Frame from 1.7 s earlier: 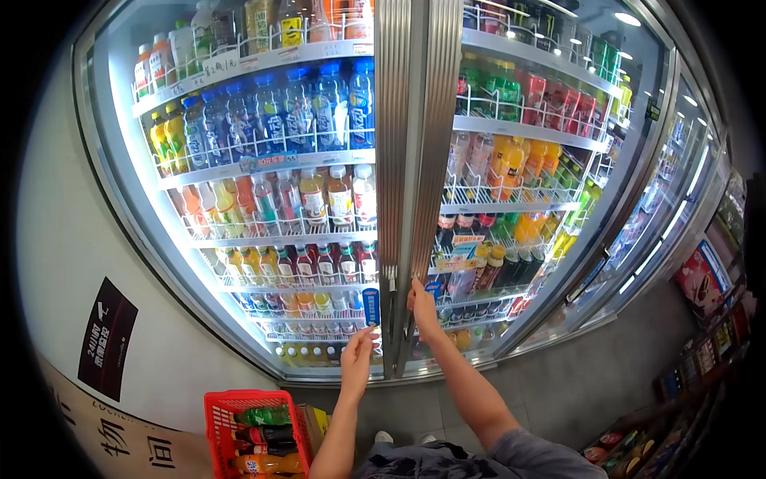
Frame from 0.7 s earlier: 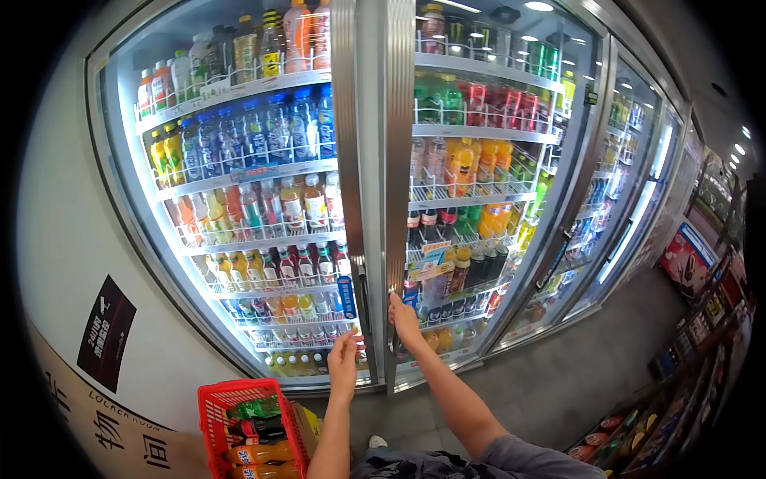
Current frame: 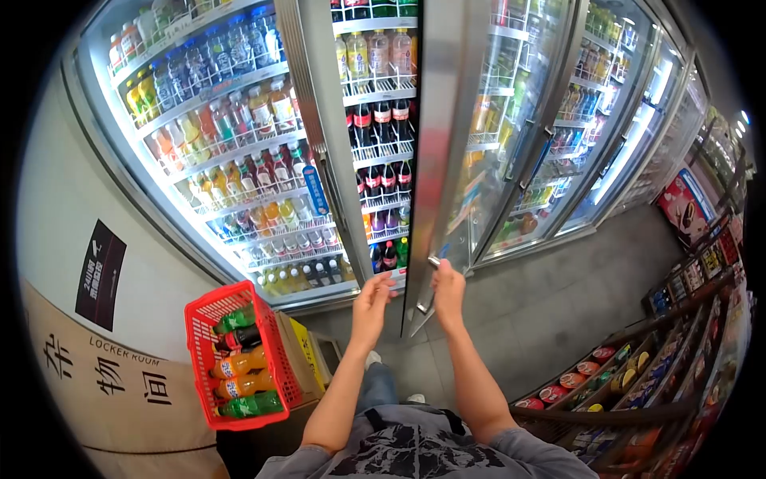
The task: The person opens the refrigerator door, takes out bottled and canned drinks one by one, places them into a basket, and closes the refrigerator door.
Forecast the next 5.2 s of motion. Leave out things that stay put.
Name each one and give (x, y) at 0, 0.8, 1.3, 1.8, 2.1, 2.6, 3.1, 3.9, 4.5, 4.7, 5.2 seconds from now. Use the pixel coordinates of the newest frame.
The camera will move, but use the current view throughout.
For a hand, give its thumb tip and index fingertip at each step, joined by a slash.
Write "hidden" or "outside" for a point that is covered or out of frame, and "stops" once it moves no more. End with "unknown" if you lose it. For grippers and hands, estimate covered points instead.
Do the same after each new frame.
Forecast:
glass refrigerator door: (469, 180) (606, 215) (637, 153) stops
orange juice bottle with black label: (425, 59) (425, 59) (425, 59) (425, 59) (425, 59) (425, 59) (428, 57) (435, 51) (419, 90) (431, 110) (449, 158)
left hand: (385, 286)/(390, 275) (460, 265)/(466, 253) (459, 225)/(464, 218) (406, 127)/(412, 123) (409, 87)/(414, 85) (405, 58)/(409, 55) (414, 40)/(421, 47) (425, 50)/(421, 35) (409, 77)/(411, 71) (421, 99)/(428, 97) (440, 145)/(443, 143)
right hand: (442, 260)/(437, 284) (601, 318)/(587, 326) (551, 271)/(547, 267) (465, 120)/(458, 120) (456, 92)/(449, 91) (452, 67)/(446, 66) (440, 37)/(439, 42) (445, 47)/(449, 35) (423, 88)/(432, 74) (428, 106)/(444, 94) (449, 156)/(465, 136)

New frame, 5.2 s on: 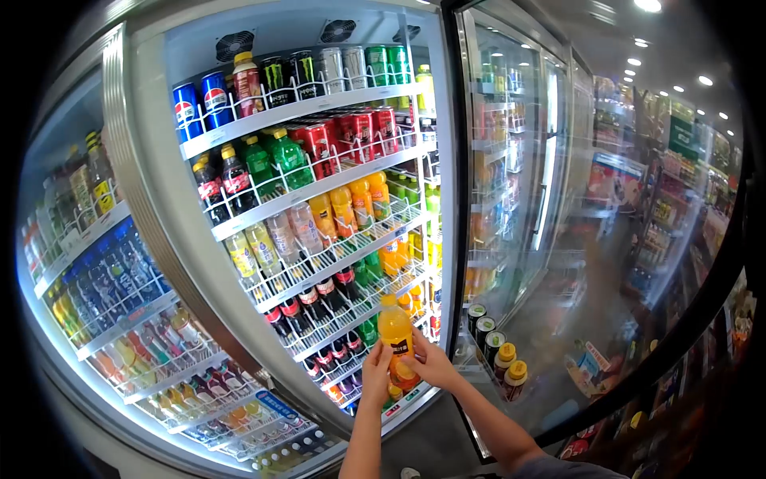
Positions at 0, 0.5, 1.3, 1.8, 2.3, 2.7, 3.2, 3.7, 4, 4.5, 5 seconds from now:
orange juice bottle with black label: (399, 344) (355, 408) (287, 466) outside outside outside outside outside outside stops
left hand: (387, 346)/(388, 335) (348, 423)/(345, 407) outside/(275, 475) outside outside outside outside outside outside outside outside
right hand: (402, 357)/(409, 323) (369, 428)/(362, 392) outside/(278, 458) outside outside outside outside outside outside outside outside

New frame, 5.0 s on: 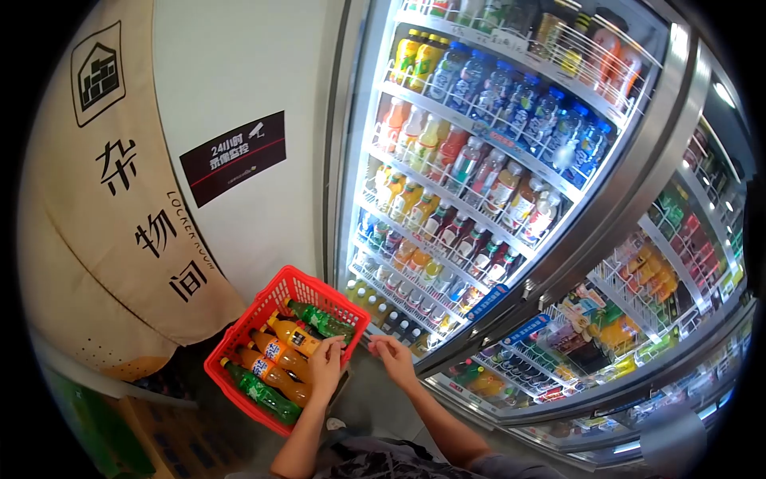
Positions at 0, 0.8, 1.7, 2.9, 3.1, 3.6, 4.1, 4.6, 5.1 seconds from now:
glass refrigerator door: (604, 311) (604, 311) (604, 311) (640, 298) (641, 297) (639, 299) (637, 326) (633, 379) (629, 435)
left hand: (337, 344)/(342, 339) (481, 381)/(486, 378) (481, 328)/(485, 332) (456, 335)/(461, 339) (453, 347)/(459, 350) (442, 358)/(449, 361) (492, 372)/(496, 361) (494, 432)/(500, 430) outside
right hand: (378, 343)/(372, 337) (518, 384)/(512, 376) (543, 302)/(527, 313) (542, 303)/(527, 315) (542, 302)/(529, 313) (539, 305)/(529, 317) (530, 380)/(512, 394) (531, 478)/outside outside

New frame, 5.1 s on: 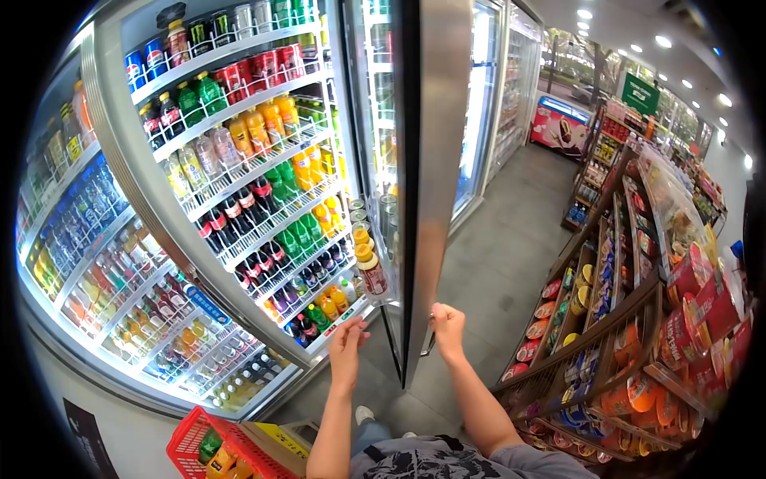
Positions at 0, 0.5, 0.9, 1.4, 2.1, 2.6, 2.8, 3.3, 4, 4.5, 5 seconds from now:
glass refrigerator door: (401, 180) (459, 164) (481, 138) stops
small green Sprite bottle with yellow cap: (211, 95) (211, 95) (211, 95) (211, 95) (211, 95) (209, 93) (210, 92) (207, 84) (230, 132) (268, 157) (284, 207)
left hand: (355, 327)/(361, 319) (373, 298)/(380, 291) (320, 268)/(326, 262) (231, 177)/(237, 172) (194, 107)/(198, 102) (189, 84)/(203, 88) (194, 85)/(206, 91) (188, 85)/(196, 80) (226, 138)/(214, 123) (257, 169)/(254, 155) (281, 224)/(287, 221)
right hand: (436, 304)/(435, 323) (498, 296)/(511, 292) (379, 247)/(378, 243) (268, 156)/(264, 155) (218, 107)/(218, 107) (209, 92)/(218, 80) (207, 95)/(219, 81) (206, 88)/(214, 73) (234, 124)/(239, 117) (263, 166)/(271, 149) (291, 210)/(292, 190)

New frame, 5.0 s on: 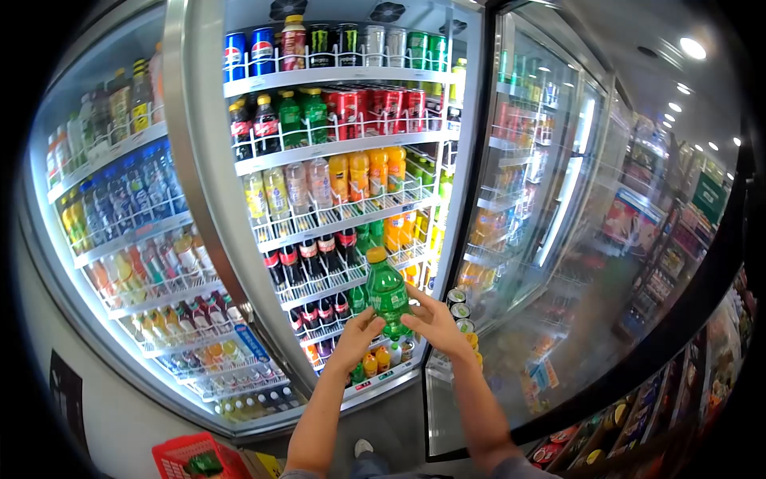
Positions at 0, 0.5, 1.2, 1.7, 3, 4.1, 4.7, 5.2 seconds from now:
small green Sprite bottle with yellow cap: (387, 293) (284, 358) (189, 407) (177, 449) (201, 467) stops
left hand: (383, 319)/(387, 311) (288, 387)/(287, 370) (197, 424)/(197, 416) (180, 458)/(179, 456) (207, 471)/(206, 471) (185, 457)/(183, 451) (220, 362)/(220, 353) (246, 330)/(246, 322)
right hand: (405, 314)/(407, 284) (306, 377)/(296, 348) (202, 423)/(192, 399) (186, 452)/(173, 438) (207, 467)/(192, 457) (196, 443)/(189, 437) (249, 333)/(244, 327) (272, 311)/(279, 316)

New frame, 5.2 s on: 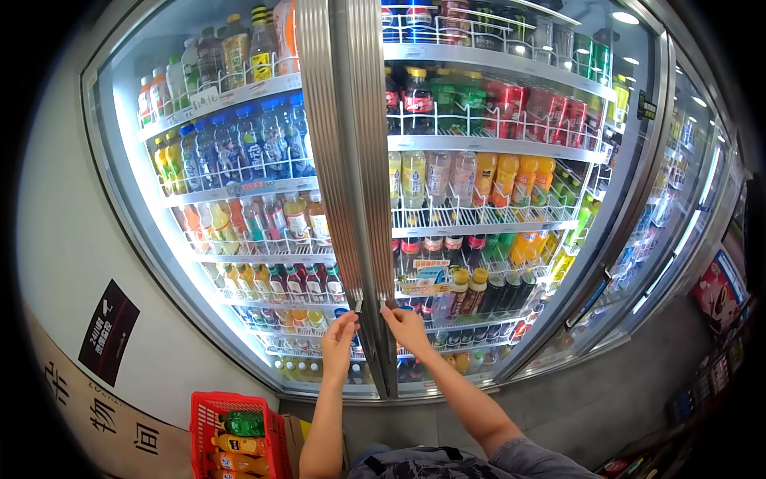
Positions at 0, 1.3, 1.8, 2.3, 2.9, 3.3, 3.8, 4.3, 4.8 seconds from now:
glass refrigerator door: (497, 222) (500, 234) (509, 241) (551, 284) (630, 322) (656, 338) (690, 322) stops
left hand: (350, 324)/(352, 314) (312, 361)/(321, 355) (356, 383)/(366, 377) (420, 456)/(430, 448) outside (564, 464)/(572, 460) (561, 329)/(568, 327) (558, 214)/(564, 212) (514, 126)/(517, 117)
right hand: (385, 309)/(389, 314) (380, 312)/(377, 329) (398, 376)/(390, 389) (468, 464)/(461, 477) outside unknown

